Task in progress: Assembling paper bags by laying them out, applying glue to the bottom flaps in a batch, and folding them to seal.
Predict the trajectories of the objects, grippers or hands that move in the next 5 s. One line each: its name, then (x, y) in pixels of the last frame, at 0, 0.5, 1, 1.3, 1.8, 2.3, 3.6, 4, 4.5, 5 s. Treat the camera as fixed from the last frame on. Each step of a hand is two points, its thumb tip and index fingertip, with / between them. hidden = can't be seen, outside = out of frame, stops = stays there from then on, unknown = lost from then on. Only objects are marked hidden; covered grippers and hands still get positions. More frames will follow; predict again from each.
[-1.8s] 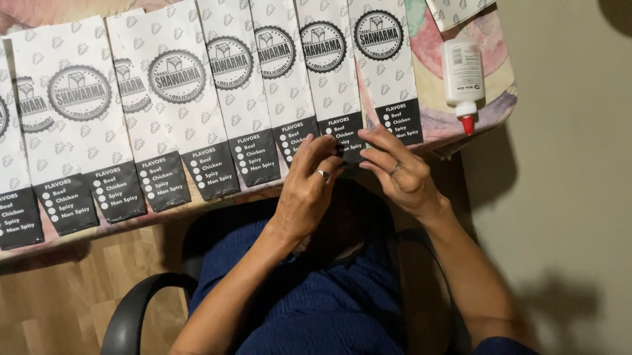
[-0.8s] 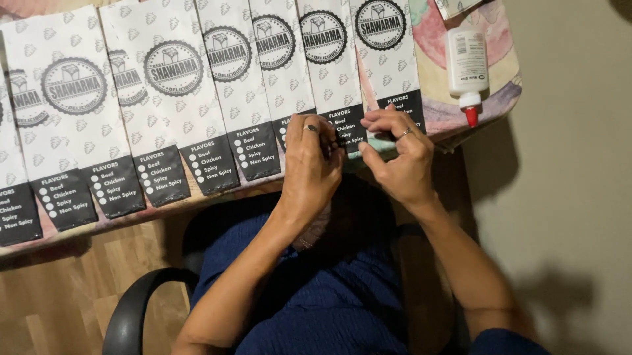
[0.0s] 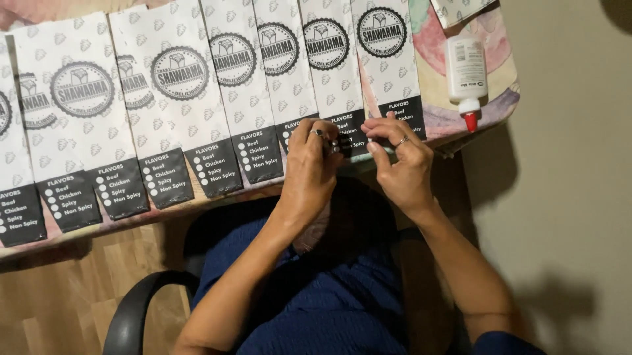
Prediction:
left hand: (342, 158)/(334, 140) (339, 161)/(342, 141) (294, 170)/(290, 157) (301, 171)/(295, 159) (299, 170)/(291, 172) (301, 163)/(289, 158) (295, 168)/(292, 155) (286, 184)/(280, 176) (255, 182)/(247, 174) (252, 183)/(246, 179)
right hand: (362, 139)/(365, 136) (368, 139)/(365, 132) (343, 147)/(334, 136) (315, 169)/(313, 156) (319, 164)/(317, 162) (315, 160)/(325, 162) (318, 154)/(317, 143) (301, 160)/(292, 151) (269, 184)/(266, 170) (271, 183)/(268, 176)

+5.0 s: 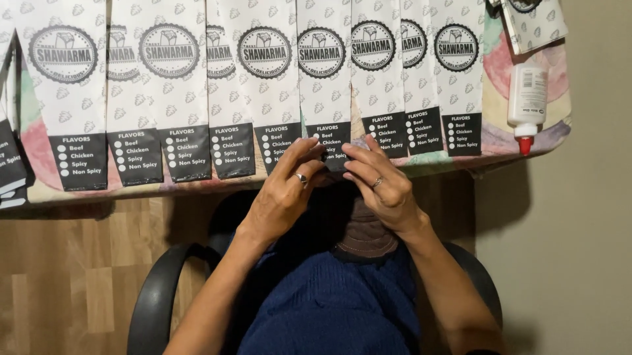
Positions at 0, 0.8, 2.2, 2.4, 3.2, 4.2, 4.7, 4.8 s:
white shawarma paper bag: (323, 75) (324, 75) (318, 74) (315, 75) (351, 74) (338, 77) stops
white shawarma paper bag: (268, 77) (268, 77) (268, 77) (268, 77) (295, 76) (301, 78) stops
left hand: (323, 168)/(320, 163) (322, 163)/(314, 161) (338, 162)/(323, 144) (324, 164)/(318, 144) (344, 174)/(328, 132) (300, 169)/(297, 170) (303, 166)/(294, 169) (304, 168)/(292, 158)
right hand: (341, 171)/(342, 163) (340, 159)/(352, 161) (341, 157)/(344, 147) (342, 158)/(343, 148) (365, 156)/(366, 136) (322, 171)/(323, 168) (320, 160)/(330, 164) (318, 160)/(328, 156)

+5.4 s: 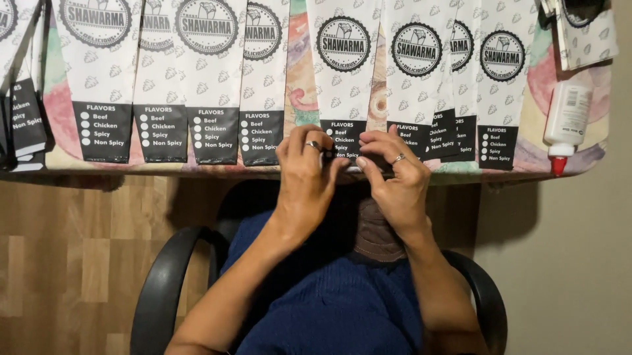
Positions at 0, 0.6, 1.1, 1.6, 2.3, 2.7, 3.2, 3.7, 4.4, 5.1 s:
white shawarma paper bag: (344, 69) (343, 68) (341, 69) (378, 69) (399, 65) stops
white shawarma paper bag: (264, 61) (264, 61) (264, 61) (275, 64) (313, 67) (324, 67) stops
left hand: (344, 161)/(329, 154) (334, 157)/(329, 148) (328, 161)/(332, 153) (340, 155)/(324, 111) (317, 174)/(314, 154) (315, 166)/(313, 162) (317, 159)/(308, 163) (312, 163)/(314, 141) (312, 156)/(306, 135) (281, 141)/(278, 131)
right hand: (356, 155)/(360, 151) (354, 154)/(359, 147) (364, 156)/(365, 145) (368, 158)/(368, 140) (327, 172)/(332, 152) (334, 170)/(335, 166) (339, 158)/(342, 164) (334, 158)/(343, 145) (329, 155)/(342, 142) (340, 156)/(333, 143)

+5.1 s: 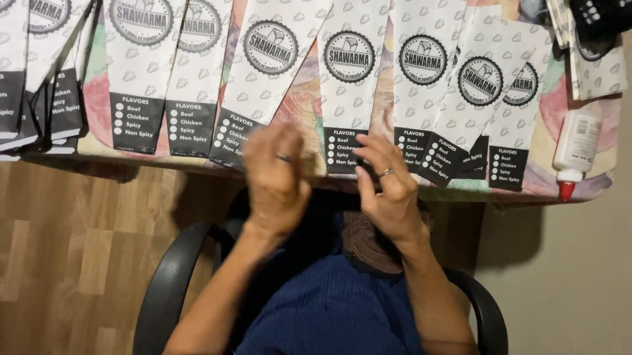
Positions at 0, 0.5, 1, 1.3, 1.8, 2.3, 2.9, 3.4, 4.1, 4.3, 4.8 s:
white shawarma paper bag: (349, 81) (377, 84) (388, 84) stops
white shawarma paper bag: (263, 72) (312, 72) (323, 75) (315, 76) (318, 78) (318, 77) (319, 78) (319, 80) (317, 80) (319, 79) (327, 84)
white shawarma paper bag: (199, 52) (199, 52) (199, 52) (199, 52) (199, 52) (199, 52) (199, 52) (199, 52) (199, 52) (199, 52) (237, 61)
left hand: (303, 146)/(301, 136) (356, 150)/(338, 107) (297, 196)/(304, 141) (301, 180)/(308, 150) (298, 171)/(301, 166) (298, 164)/(294, 167) (294, 160)/(288, 152) (296, 159)/(278, 143) (298, 159)/(282, 142) (268, 159)/(268, 136) (291, 142)/(281, 117)
right hand: (357, 165)/(352, 152) (376, 167)/(373, 150) (314, 184)/(318, 167) (313, 182)/(316, 162) (317, 178)/(320, 172) (321, 168)/(325, 172) (319, 167)/(324, 161) (322, 171)/(326, 158) (322, 168)/(322, 154) (323, 169)/(319, 154) (315, 175)/(312, 159)

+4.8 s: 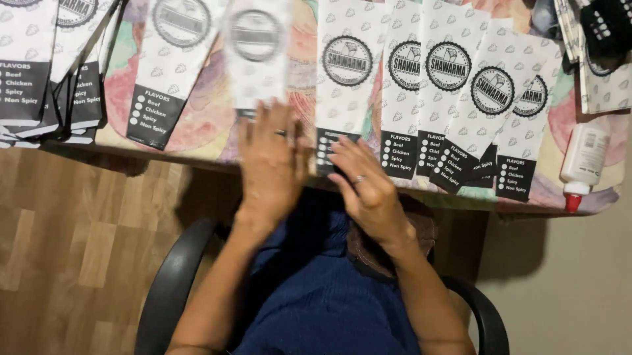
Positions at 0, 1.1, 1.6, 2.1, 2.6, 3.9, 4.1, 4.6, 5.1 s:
white shawarma paper bag: (345, 85) (387, 88) stops
white shawarma paper bag: (257, 59) (320, 78) (319, 79) (319, 79) (318, 80) (321, 79) (332, 81) (374, 79) (375, 79)
white shawarma paper bag: (175, 46) (175, 46) (175, 46) (175, 46) (175, 46) (175, 46) (196, 66) (291, 85) (286, 78)
left hand: (305, 140)/(297, 115) (300, 170)/(301, 161) (300, 163)/(295, 164) (298, 162)/(294, 144) (301, 159)/(281, 139) (212, 101)/(195, 84) (246, 105)/(200, 75) (314, 141)/(302, 107) (303, 167)/(299, 149)
right hand: (328, 173)/(326, 157) (316, 176)/(320, 169) (320, 166)/(327, 172) (311, 161)/(323, 155) (318, 164)/(325, 155) (320, 170)/(309, 153) (338, 170)/(327, 146) (378, 166)/(365, 149) (318, 174)/(320, 156)

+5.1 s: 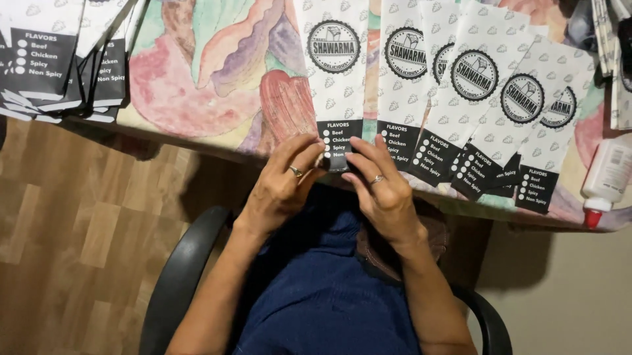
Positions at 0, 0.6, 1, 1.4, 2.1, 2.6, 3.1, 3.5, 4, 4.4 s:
left hand: (324, 164)/(323, 146) (308, 166)/(311, 161) (308, 164)/(310, 163) (312, 156)/(306, 157) (305, 157)/(303, 144) (310, 153)/(297, 135) (298, 146)/(293, 131) (309, 152)/(295, 132) (303, 157)/(318, 145) (399, 218)/(400, 208)
right hand: (340, 172)/(343, 154) (329, 173)/(334, 165) (332, 170)/(335, 168) (332, 161)/(338, 168) (335, 162)/(340, 155) (334, 157)/(340, 153) (333, 163)/(341, 150) (333, 163)/(342, 150) (354, 169)/(356, 153) (436, 235)/(448, 227)

